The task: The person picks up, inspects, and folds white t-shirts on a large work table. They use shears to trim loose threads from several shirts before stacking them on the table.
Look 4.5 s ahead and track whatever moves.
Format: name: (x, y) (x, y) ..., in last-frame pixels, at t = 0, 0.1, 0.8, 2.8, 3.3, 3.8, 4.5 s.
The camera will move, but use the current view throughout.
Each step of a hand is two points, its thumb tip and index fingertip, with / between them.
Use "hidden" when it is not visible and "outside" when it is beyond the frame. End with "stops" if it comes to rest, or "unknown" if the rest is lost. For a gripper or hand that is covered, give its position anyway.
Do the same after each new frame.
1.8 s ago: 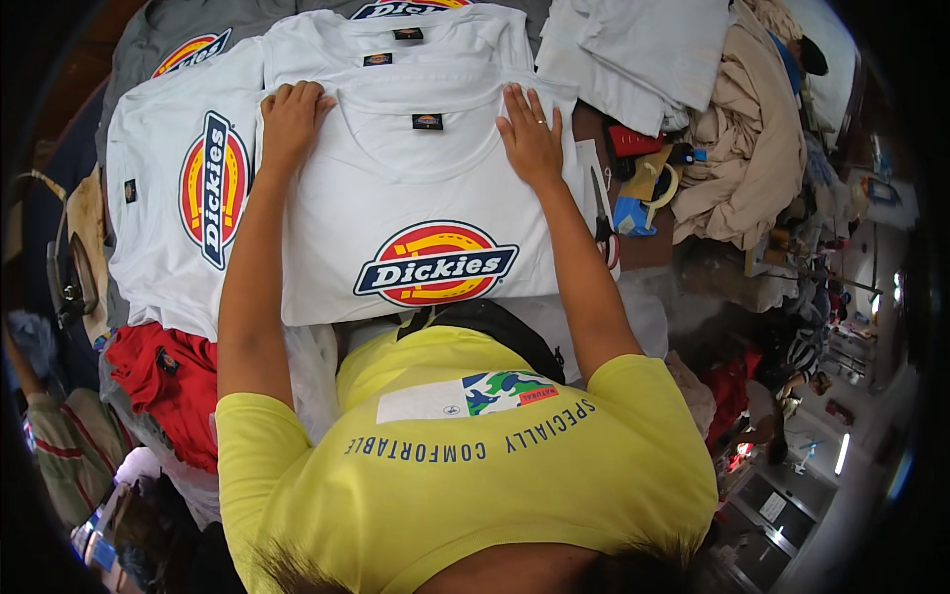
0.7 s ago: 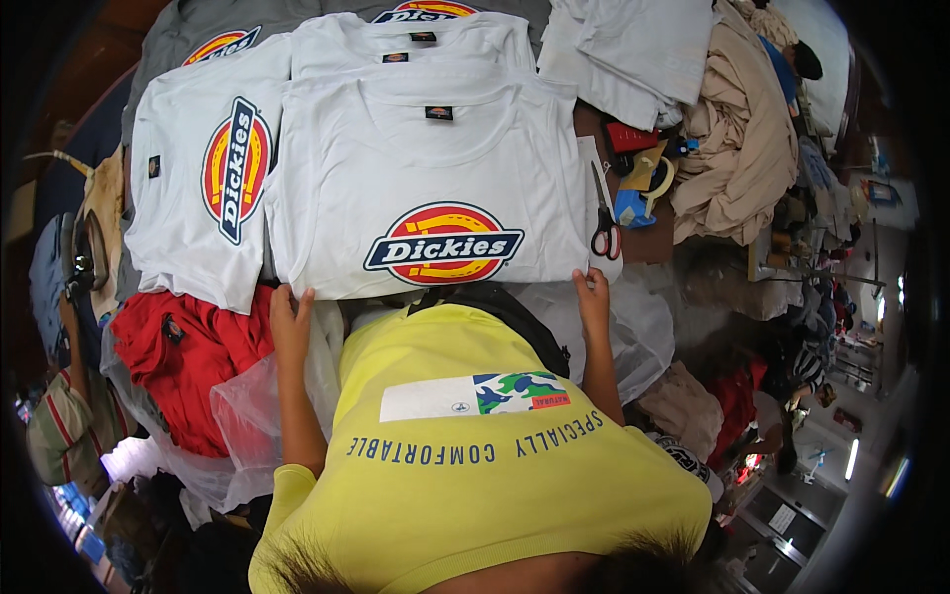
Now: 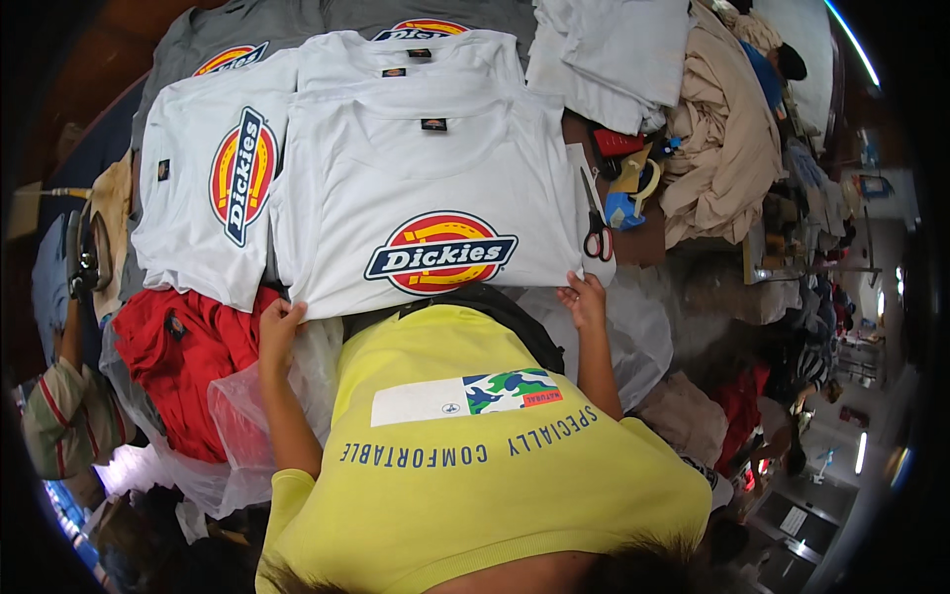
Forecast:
white Dickies logo shirt: (438, 211) (438, 212) (124, 250) (220, 180) stops
white sleeveless Dickies logo shirt: hidden hidden (406, 201) (448, 198) (453, 223) (655, 331) (527, 258)
right hand: (576, 271)/(582, 272) (586, 263)/(596, 259) outside (574, 210)/(572, 205) (635, 293)/(620, 270) (783, 357)/(770, 312) (784, 226)/(773, 198)

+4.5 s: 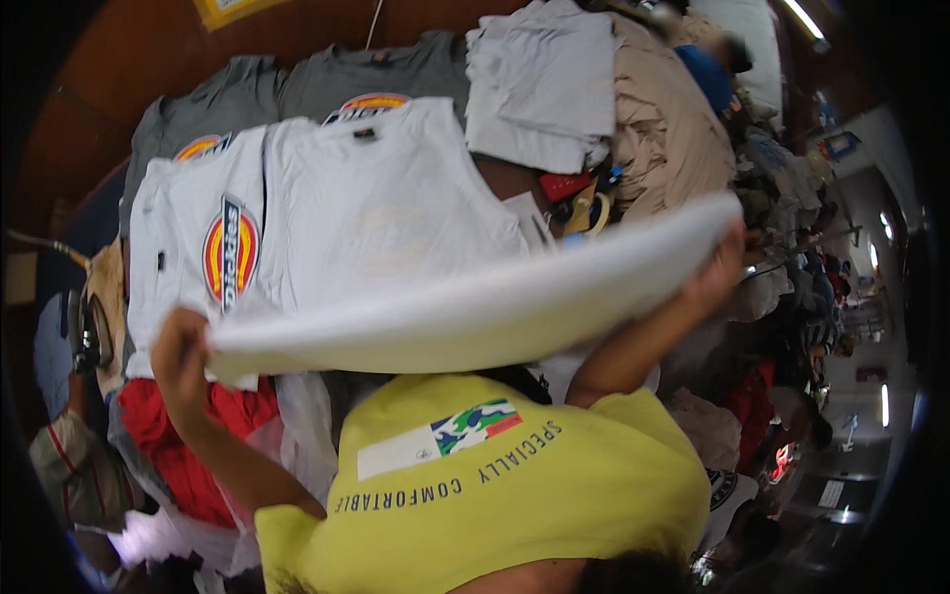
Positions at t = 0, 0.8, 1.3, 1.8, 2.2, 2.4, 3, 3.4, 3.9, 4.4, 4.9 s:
white sleeveless Dickies logo shirt: (460, 319) (372, 217) (372, 220) (372, 220) (374, 220) (376, 221) (383, 197) (381, 199) (378, 198) (369, 200) (385, 199)
left hand: (207, 329)/(202, 327) (261, 328)/(242, 310) (258, 320)/(248, 303) (261, 319)/(250, 302) (258, 316)/(259, 296) (252, 320)/(257, 306) (302, 303)/(302, 283) (387, 320)/(375, 288) (321, 330)/(284, 307) (321, 328)/(271, 308) (375, 286)/(375, 267)
right hand: (732, 224)/(716, 198) (529, 303)/(531, 280) (513, 305)/(509, 294) (514, 304)/(509, 290) (512, 303)/(509, 294) (522, 299)/(518, 292) (486, 261)/(485, 241) (441, 303)/(434, 276) (462, 292)/(460, 267) (470, 281)/(470, 257) (520, 261)/(516, 241)

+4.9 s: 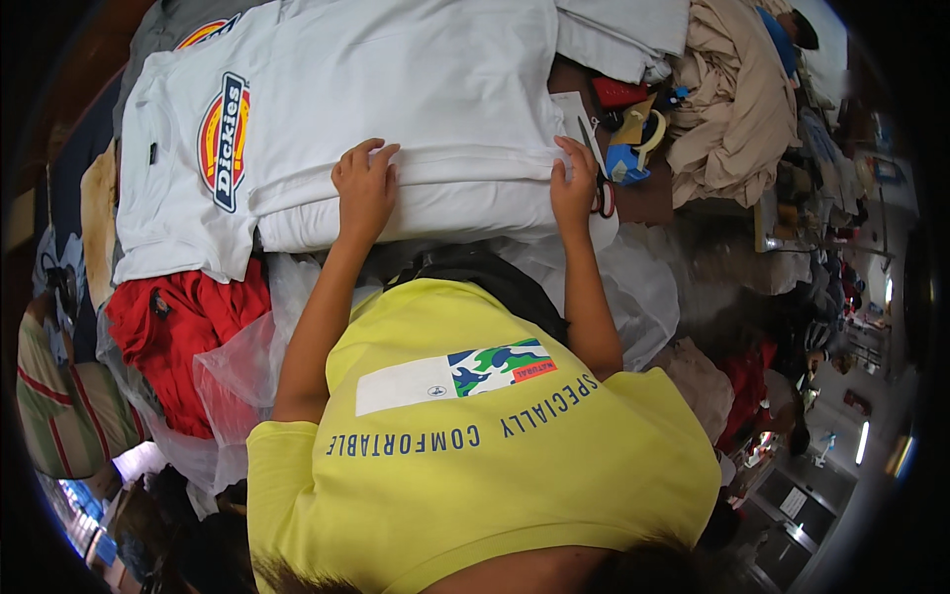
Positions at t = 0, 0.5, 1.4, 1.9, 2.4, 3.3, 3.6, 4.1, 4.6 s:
white sleeveless Dickies logo shirt: (413, 74) (415, 75) (404, 80) (385, 91) (382, 88) (378, 83) (376, 79) stops
black and red handled shears: (595, 166) (595, 166) (595, 166) (602, 179) (597, 179) (457, 183) (467, 194) (448, 180) (447, 178)
left hand: (390, 169)/(393, 147) (411, 162)/(408, 151) (467, 202)/(456, 198) (394, 175)/(398, 172) (405, 170)/(395, 162) (414, 170)/(406, 158) (404, 164)/(397, 148) stops
right hand: (558, 163)/(559, 140) (577, 159)/(572, 144) (448, 131)/(437, 102) (594, 193)/(602, 172) (582, 195)/(597, 177) (474, 221)/(472, 187) (481, 219)/(477, 192) (456, 226)/(466, 179) (454, 225)/(465, 171)

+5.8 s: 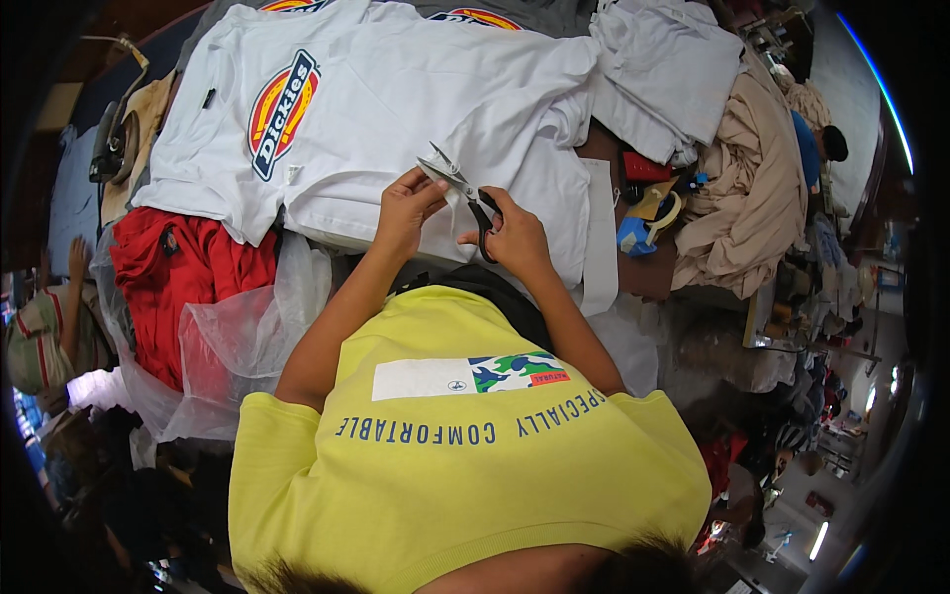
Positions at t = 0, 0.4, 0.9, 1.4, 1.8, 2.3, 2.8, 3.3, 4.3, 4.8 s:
white sleeveless Dickies logo shirt: (430, 97) (431, 96) (433, 95) (434, 102) (444, 106) (509, 120) (492, 99) (482, 157) (449, 224) (451, 138)
black and red handled shears: (469, 193) (475, 193) (480, 191) (611, 206) (608, 230) (606, 239) stops
left hand: (444, 183)/(443, 168) (448, 183)/(448, 168) (457, 188)/(458, 174) (506, 270)/(525, 254) (397, 184)/(397, 165) (391, 206)/(384, 190) (460, 130)/(464, 112) (427, 130)/(432, 115) (363, 182)/(381, 174) outside
right hand: (459, 241)/(487, 198) (462, 241)/(489, 196) (465, 238)/(492, 201) (585, 221)/(613, 201) (602, 251)/(610, 241) (420, 160)/(405, 145) (554, 93)/(530, 72) (595, 171)/(574, 146) (533, 232)/(512, 203) (664, 2)/outside

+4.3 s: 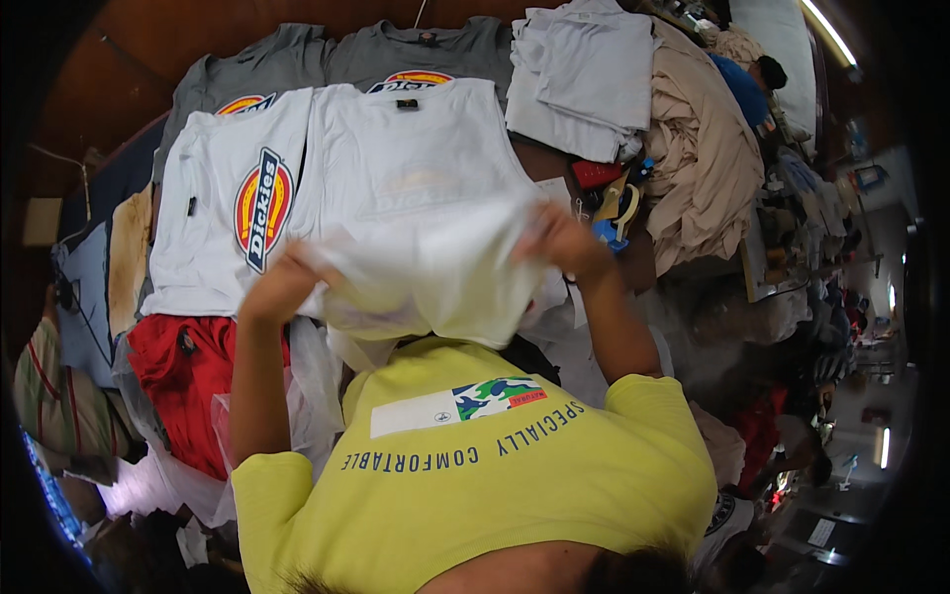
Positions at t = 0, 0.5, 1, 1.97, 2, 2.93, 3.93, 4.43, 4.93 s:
white sleeveless Dickies logo shirt: (427, 275) (410, 202) (411, 180) (501, 187) (505, 193) outside (409, 202) (400, 201) (395, 193)
left hand: (348, 257)/(361, 247) (206, 55)/(243, 15) (340, 282)/(352, 263) (75, 198)/(47, 143) unknown
right hand: (499, 262)/(477, 243) (552, 21)/outside (532, 235)/(523, 224) (776, 289)/(774, 279) (775, 293)/(776, 283) (793, 58)/(797, 45) (576, 256)/(564, 260) (548, 266)/(556, 251) (540, 199)/(538, 202)

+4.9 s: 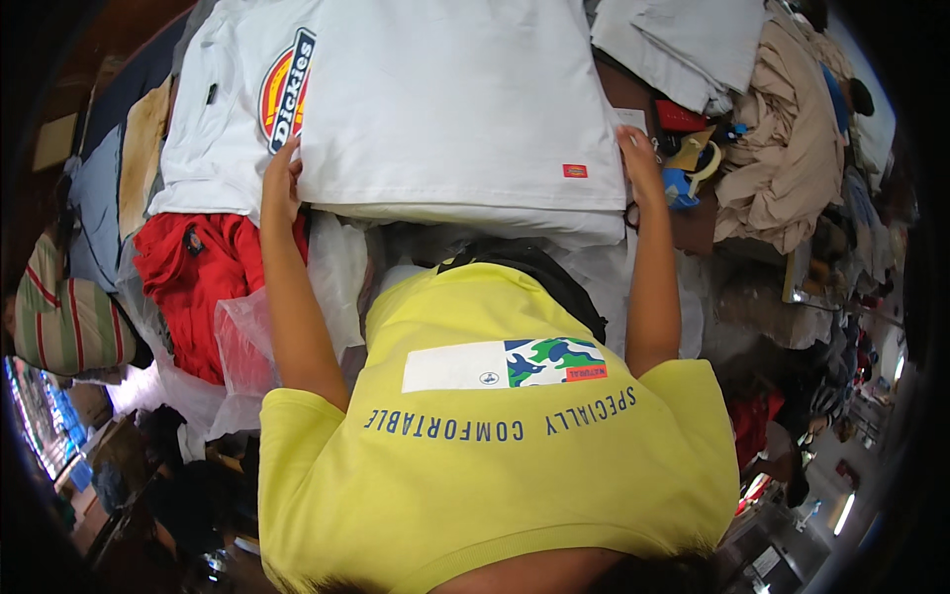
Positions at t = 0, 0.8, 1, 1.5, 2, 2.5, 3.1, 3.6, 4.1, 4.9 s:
white sleeveless Dickies logo shirt: (453, 86) (484, 96) (461, 150) (469, 153) (472, 145) (470, 147) (475, 164) (464, 159) (471, 167) (482, 155)
left hand: (294, 142)/(299, 140) (322, 221)/(337, 207) (346, 299)/(352, 294) (330, 165)/(321, 161) (356, 143)/(356, 145) (329, 167)/(319, 164) (396, 111)/(389, 104) (500, 104)/(511, 113) (509, 91)/(515, 93) (356, 99)/(396, 105)
right hand: (614, 127)/(611, 129) (608, 196)/(614, 174) (581, 283)/(582, 278) (600, 189)/(599, 192) (560, 155)/(567, 150) (588, 190)/(590, 182) (575, 144)/(579, 136) (527, 151)/(528, 156) (597, 98)/(582, 89) (622, 105)/(583, 93)

